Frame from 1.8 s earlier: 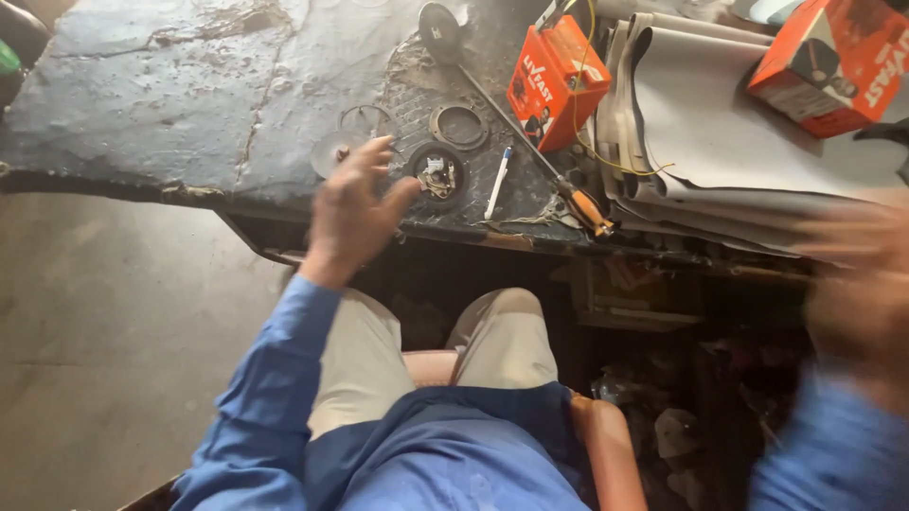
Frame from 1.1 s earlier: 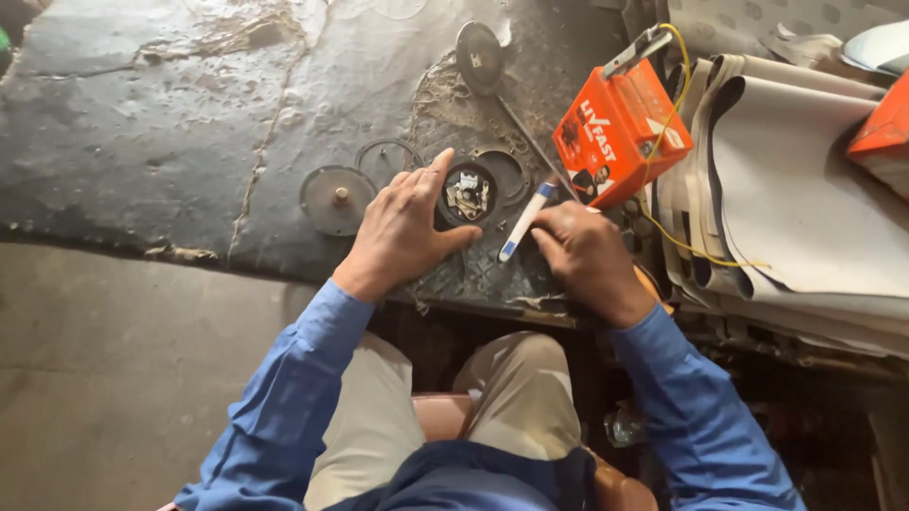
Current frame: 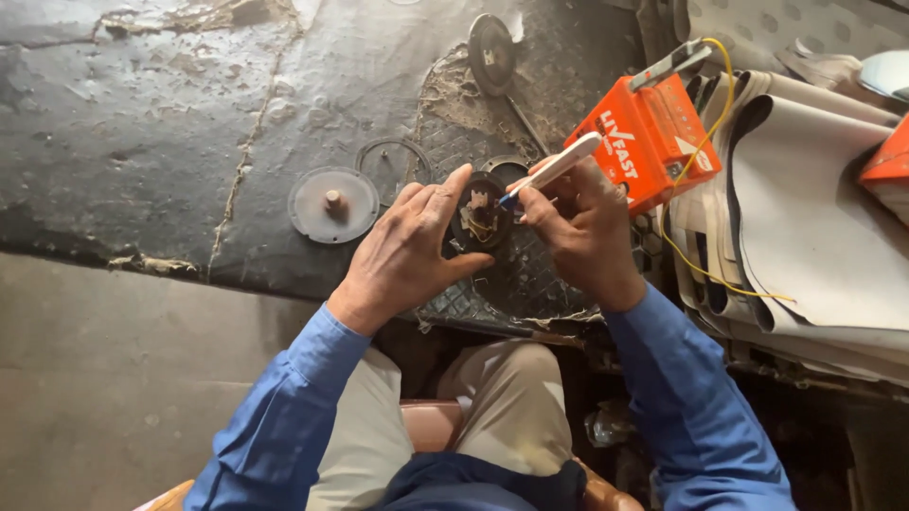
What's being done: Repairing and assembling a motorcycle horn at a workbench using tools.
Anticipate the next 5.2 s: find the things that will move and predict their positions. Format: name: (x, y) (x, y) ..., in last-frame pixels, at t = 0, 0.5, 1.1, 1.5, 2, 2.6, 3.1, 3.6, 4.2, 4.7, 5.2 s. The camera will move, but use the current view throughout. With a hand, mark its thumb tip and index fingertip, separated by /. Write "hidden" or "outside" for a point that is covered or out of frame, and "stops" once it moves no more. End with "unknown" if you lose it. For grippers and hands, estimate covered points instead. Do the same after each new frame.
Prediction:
open black horn housing: (480, 212) (480, 212) (470, 230) (446, 230) (482, 166) (624, 167) (648, 166) (630, 172) (641, 175) (651, 177) (658, 176)
white and blue flat tool: (551, 169) (548, 219) (583, 254) stops
yellow wire: (665, 216) (665, 216) (673, 220) (720, 205) (772, 181) (837, 151) (818, 148) (802, 145) (795, 152) (775, 122) (759, 103)
left hand: (482, 264)/(461, 160) (490, 275)/(478, 171) (476, 242)/(472, 215) (445, 203)/(463, 205) (481, 138)/(498, 139) (630, 148)/(647, 154) (659, 152)/(674, 137) (649, 195)/(652, 167) (648, 187)/(652, 182) (652, 185)/(658, 181) (645, 189)/(654, 178)
right hand: (525, 193)/(532, 173) (563, 248)/(577, 232) (769, 296)/(793, 294) (729, 281)/(715, 257) (588, 201)/(580, 199) outside (805, 198)/(816, 187) (773, 208)/(788, 194) (750, 209)/(775, 189) (733, 214)/(754, 192) (715, 209)/(729, 194)

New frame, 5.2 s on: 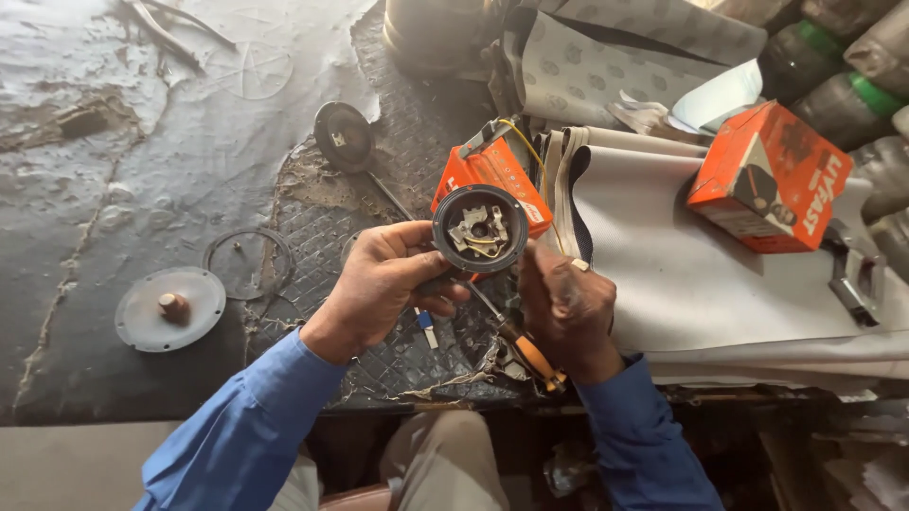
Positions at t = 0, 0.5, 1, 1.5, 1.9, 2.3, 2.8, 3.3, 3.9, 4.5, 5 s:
yellow wire: (537, 156) (537, 155) (533, 157) (533, 158) (538, 162) (539, 161) (542, 163) (541, 169) (536, 161) (555, 256) (543, 270)
right hand: (520, 258)/(522, 244) (520, 256)/(530, 253) (520, 257)/(528, 246) (516, 258)/(522, 257) (524, 266)/(520, 247) (524, 264)/(532, 255) (522, 261)/(531, 258) (521, 263)/(528, 261) (538, 258)/(550, 251) (602, 182)/(603, 173) (533, 207)/(535, 200)

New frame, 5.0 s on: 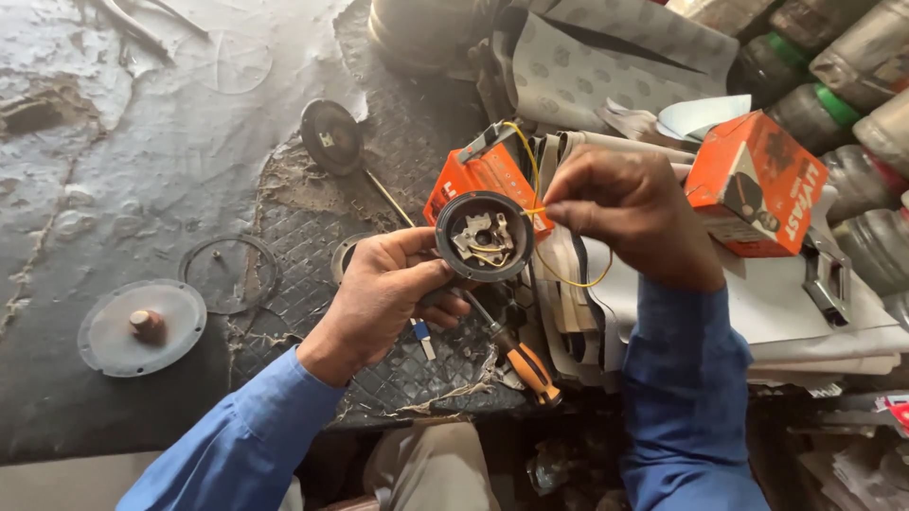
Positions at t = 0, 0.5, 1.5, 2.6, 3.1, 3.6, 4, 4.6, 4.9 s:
open black horn housing: (484, 236) (481, 237) (483, 239) (480, 241) (468, 242) (457, 231) (462, 233) stops
yellow wire: (557, 274) (553, 285) (583, 286) (570, 282) (569, 274) (598, 273) (606, 272) (574, 287) (573, 287)
left hand: (450, 259)/(467, 240) (448, 259)/(464, 240) (447, 263)/(466, 243) (446, 266)/(465, 245) (439, 266)/(455, 252) (424, 260)/(441, 246) (430, 259)/(444, 238) stops
right hand: (548, 211)/(549, 204) (578, 223)/(552, 219) (556, 212)/(559, 199) (531, 228)/(534, 217) (550, 196)/(553, 187) (588, 183)/(589, 173) (595, 183)/(593, 174) (527, 241)/(524, 224) (526, 238)/(525, 223)

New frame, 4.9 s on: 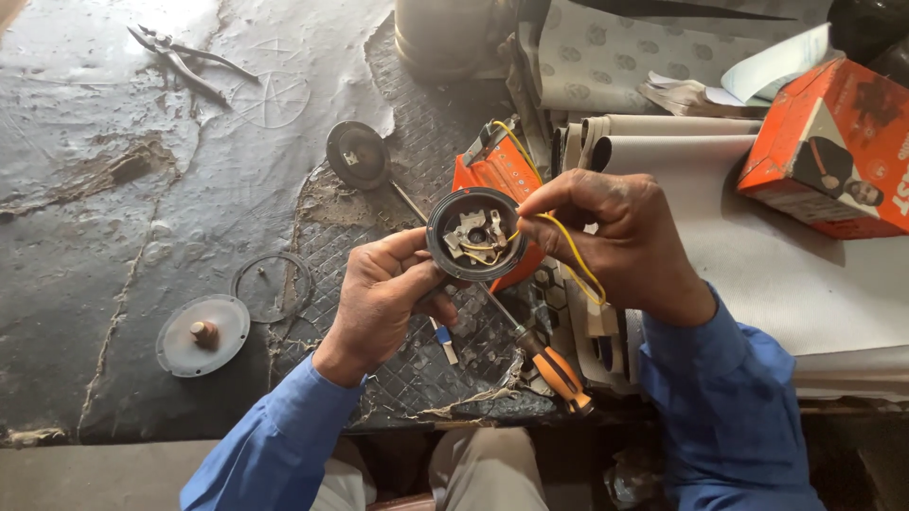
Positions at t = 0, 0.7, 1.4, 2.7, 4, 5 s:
yellow wire: (577, 281) (567, 280) (565, 283) (543, 312) (565, 310) (573, 312)
right hand: (523, 232)/(523, 216) (530, 208)/(537, 197) (524, 198)/(528, 192) (491, 234)/(496, 222) (508, 229)/(513, 221) (513, 235)/(515, 227)

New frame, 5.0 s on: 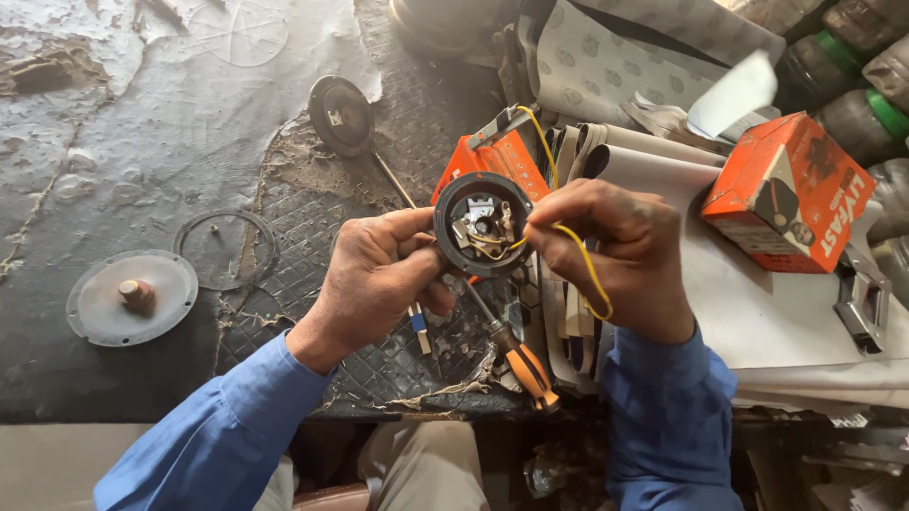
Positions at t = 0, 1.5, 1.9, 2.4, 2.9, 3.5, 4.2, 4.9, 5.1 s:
yellow wire: (592, 309) (587, 305) (583, 306) (578, 291) (571, 296) (562, 289) (561, 300) (553, 307) (546, 307)
right hand: (539, 226)/(542, 219) (535, 230)/(541, 221) (543, 223)/(547, 217) (554, 204)/(563, 202) (542, 204)/(550, 199) (537, 191)/(548, 187) (520, 196)/(526, 189) (503, 216)/(506, 206) (496, 217)/(501, 208)

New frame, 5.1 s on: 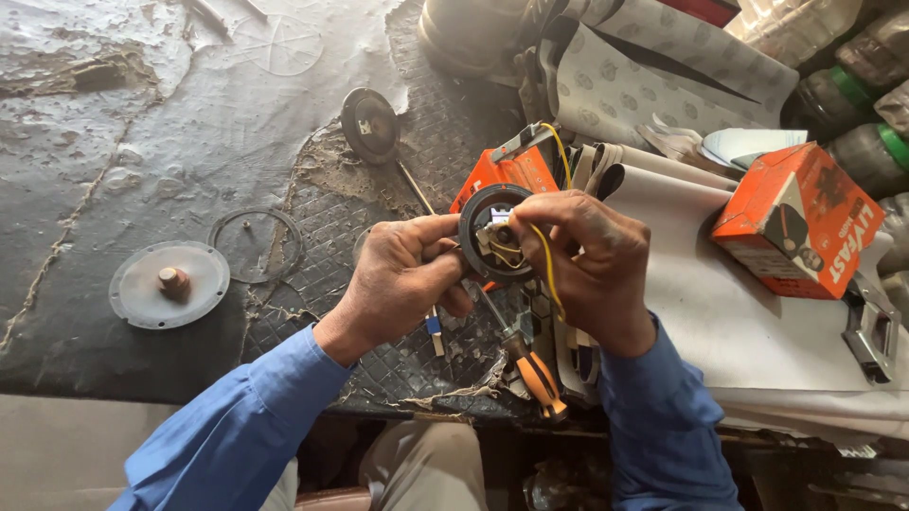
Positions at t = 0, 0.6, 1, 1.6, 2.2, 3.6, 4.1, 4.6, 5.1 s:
open black horn housing: (503, 233) (500, 232) (497, 230) (414, 208) (374, 259) stops
yellow wire: (560, 312) (582, 310) (581, 290) (650, 292) (524, 304) (607, 320) stops
round metal diaphragm disc: (169, 284) (169, 284) (169, 284) (169, 284) (210, 299) (716, 176) (722, 200) (730, 213) (734, 217)
thin black gasket ring: (257, 246) (257, 246) (257, 246) (257, 246) (257, 246) (288, 243) (264, 217) (386, 258) (389, 267)
left hand: (459, 259)/(490, 227) (459, 256)/(486, 225) (452, 255)/(480, 219) (374, 254)/(394, 215) (222, 282)/(149, 245) (231, 217)/(210, 210) (227, 201)/(214, 186) (372, 231)/(364, 217) (367, 251)/(351, 222)
right hand: (515, 224)/(520, 215) (528, 232)/(534, 225) (582, 194)/(583, 196) (636, 226)/(647, 194) (542, 299)/(528, 281) (707, 213)/(689, 202) (718, 213)/(702, 207) (723, 222)/(710, 219) (730, 223)/(708, 213)

